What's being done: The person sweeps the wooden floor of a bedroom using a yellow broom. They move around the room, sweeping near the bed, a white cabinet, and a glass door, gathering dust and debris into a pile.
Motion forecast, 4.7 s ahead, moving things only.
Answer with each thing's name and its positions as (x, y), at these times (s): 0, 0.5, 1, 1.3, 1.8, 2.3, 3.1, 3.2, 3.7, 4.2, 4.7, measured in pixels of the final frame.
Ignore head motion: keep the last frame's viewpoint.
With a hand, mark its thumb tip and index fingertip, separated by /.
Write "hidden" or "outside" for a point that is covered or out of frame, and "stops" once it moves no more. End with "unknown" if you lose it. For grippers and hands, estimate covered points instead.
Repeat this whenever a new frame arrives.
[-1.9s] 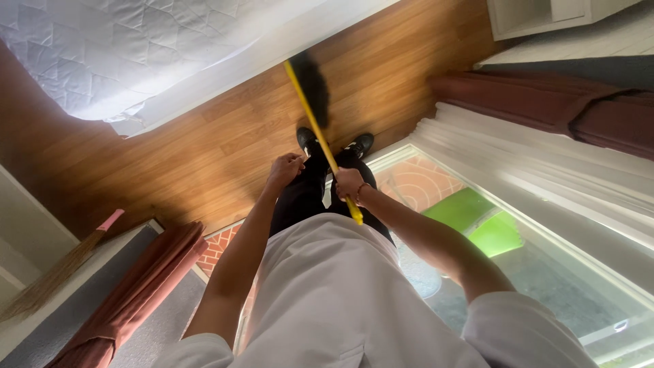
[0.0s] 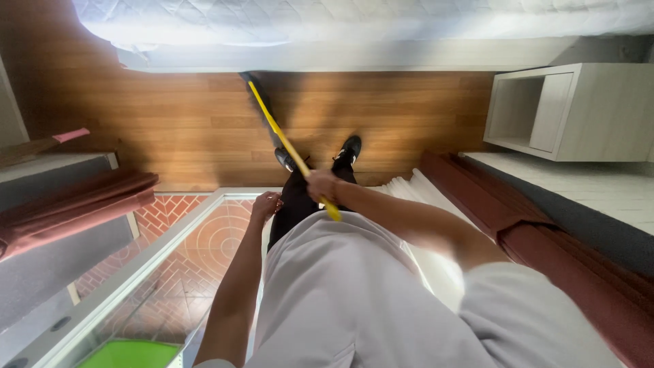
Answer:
yellow broom with black bristles: (283, 140) (432, 142) (405, 120) (317, 126) (350, 159) (466, 137) (286, 138) (291, 141) (450, 160) (376, 118) (253, 131)
left hand: (282, 191)/(281, 192) (290, 167)/(287, 168) (289, 179)/(284, 185) (292, 172)/(290, 174) (292, 159)/(293, 162) (291, 172)/(289, 174) (284, 173)/(281, 175) (283, 171)/(281, 173) (286, 165)/(284, 167) (277, 172)/(277, 175) (263, 152)/(265, 154)
right hand: (304, 155)/(305, 159) (425, 209)/(428, 202) (387, 156)/(391, 155) (323, 158)/(325, 160) (396, 193)/(395, 202) (442, 168)/(444, 165) (310, 164)/(313, 168) (323, 175)/(325, 177) (462, 202)/(456, 205) (353, 157)/(360, 156) (285, 161)/(286, 167)

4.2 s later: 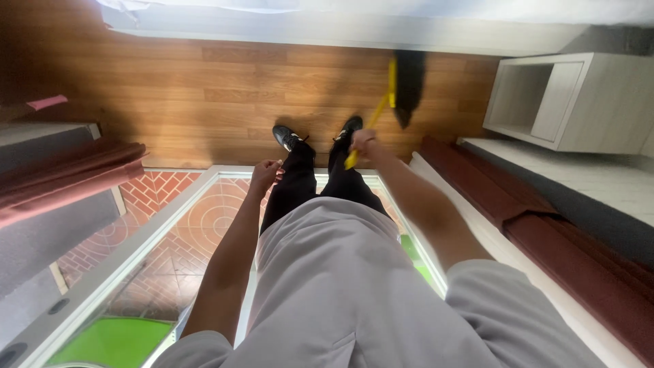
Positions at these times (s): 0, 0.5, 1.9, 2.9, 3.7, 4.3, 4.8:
yellow broom with black bristles: (380, 107) (256, 116) (372, 157) (419, 151) (424, 140) (401, 153) (435, 140)
left hand: (281, 161)/(279, 163) (269, 140)/(269, 142) (364, 109)/(374, 103) (392, 116)/(402, 111) (393, 112)/(400, 107) (378, 113)/(386, 117) (406, 112)/(415, 109)
right hand: (355, 146)/(363, 146) (289, 149)/(289, 155) (404, 132)/(379, 141) (419, 119)/(408, 132) (404, 134)/(408, 122) (402, 132)/(408, 123) (416, 134)/(423, 118)

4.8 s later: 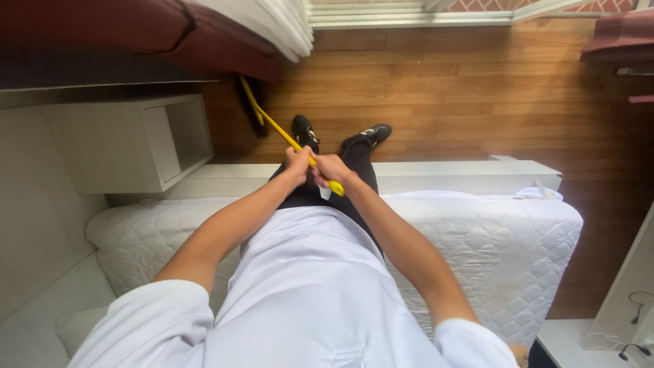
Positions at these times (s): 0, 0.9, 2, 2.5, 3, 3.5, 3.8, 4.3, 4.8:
yellow broom with black bristles: (283, 134) (403, 142) (434, 138) (448, 118) (521, 153) (471, 156) (504, 175) (458, 179) (518, 196)
left hand: (312, 150)/(300, 148) (430, 180)/(409, 174) (427, 175)/(431, 163) (386, 144)/(382, 138) (368, 147)/(364, 143) (373, 138)/(368, 134) (351, 127)/(342, 125) (346, 124)/(343, 121) (398, 167)/(395, 162)
right hand: (316, 154)/(314, 170) (455, 210)/(442, 187) (463, 215)/(453, 204) (458, 155)/(456, 150) (524, 197)/(522, 190) (472, 196)/(470, 192) (491, 205)/(487, 205) (458, 227)/(458, 220) (498, 224)/(495, 221)

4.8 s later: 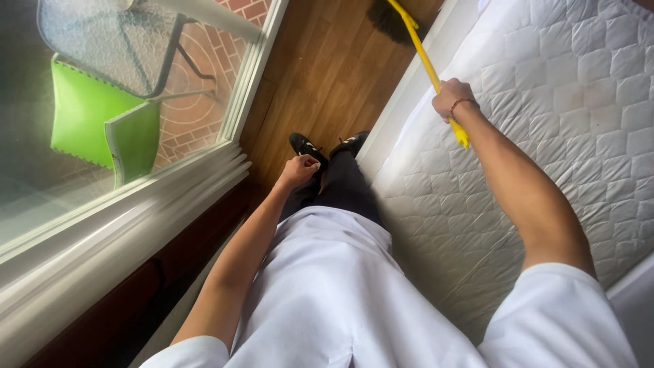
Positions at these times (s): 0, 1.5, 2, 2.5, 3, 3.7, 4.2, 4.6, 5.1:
yellow broom with black bristles: (423, 56) (340, 60) outside outside outside outside outside outside outside
left hand: (316, 168)/(316, 164) (308, 114)/(308, 114) (267, 105)/(267, 108) (289, 88)/(289, 90) (337, 61)/(334, 65) outside/(364, 5) outside outside outside
right hand: (439, 96)/(443, 91) (372, 102)/(371, 97) (406, 9)/(410, 5) outside outside outside outside outside outside

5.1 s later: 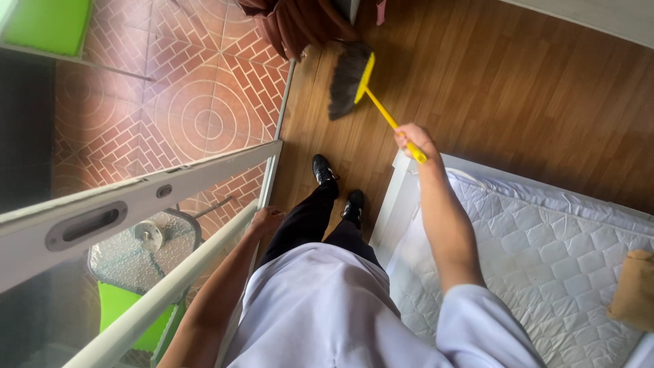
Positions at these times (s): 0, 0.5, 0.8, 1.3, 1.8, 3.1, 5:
yellow broom with black bristles: (382, 110) (351, 145) (335, 131) (423, 141) (380, 165) (416, 186) (296, 365)
left hand: (286, 214)/(283, 213) (308, 192)/(308, 190) (308, 195)/(310, 194) (305, 202)/(303, 200) (318, 211)/(318, 208) (322, 226)/(320, 222) (267, 289)/(268, 282)
right hand: (398, 131)/(399, 134) (366, 185)/(375, 174) (357, 162)/(360, 153) (419, 180)/(426, 169) (399, 196)/(401, 186) (426, 216)/(425, 213) (285, 354)/(287, 354)

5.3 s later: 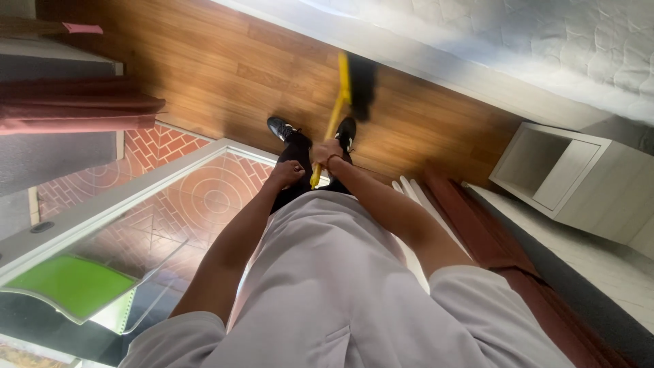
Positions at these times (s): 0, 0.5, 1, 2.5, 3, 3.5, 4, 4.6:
yellow broom with black bristles: (336, 112) (381, 142) (420, 141) (157, 61) (106, 77) (122, 65) outside outside
left hand: (304, 174)/(303, 173) (312, 168)/(311, 167) (298, 162)/(294, 161) (197, 78)/(206, 84) (164, 79)/(171, 85) (186, 54)/(180, 53) outside (92, 34)/(105, 41)
right hand: (316, 152)/(321, 153) (401, 193)/(402, 175) (396, 152)/(394, 152) (159, 98)/(163, 90) (83, 109)/(113, 97) (132, 42)/(147, 41) outside outside

